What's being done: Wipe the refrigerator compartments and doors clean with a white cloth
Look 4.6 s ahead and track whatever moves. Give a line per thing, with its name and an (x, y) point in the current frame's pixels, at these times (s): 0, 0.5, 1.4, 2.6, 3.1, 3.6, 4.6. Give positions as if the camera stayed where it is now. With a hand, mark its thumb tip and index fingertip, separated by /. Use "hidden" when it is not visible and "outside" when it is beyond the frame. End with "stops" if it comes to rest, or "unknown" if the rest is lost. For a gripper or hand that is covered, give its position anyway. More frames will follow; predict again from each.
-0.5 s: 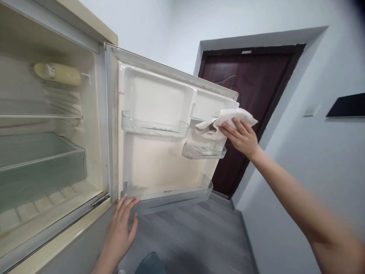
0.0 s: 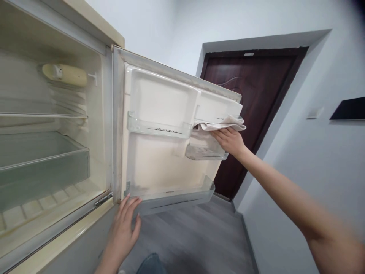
white cloth: (221, 125) (201, 133) (196, 136) (213, 149) (237, 142) (213, 140) (253, 159)
right hand: (217, 136)/(207, 130) (204, 136)/(194, 132) (198, 144)/(191, 143) (221, 158)/(217, 156) (238, 154)/(234, 147) (219, 139)/(218, 146) (253, 165)/(254, 157)

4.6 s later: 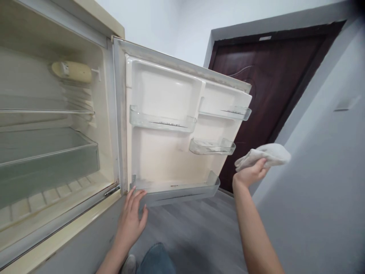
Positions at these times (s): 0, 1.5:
white cloth: (263, 155) (204, 153)
right hand: (264, 161)/(265, 154) (210, 152)/(202, 145)

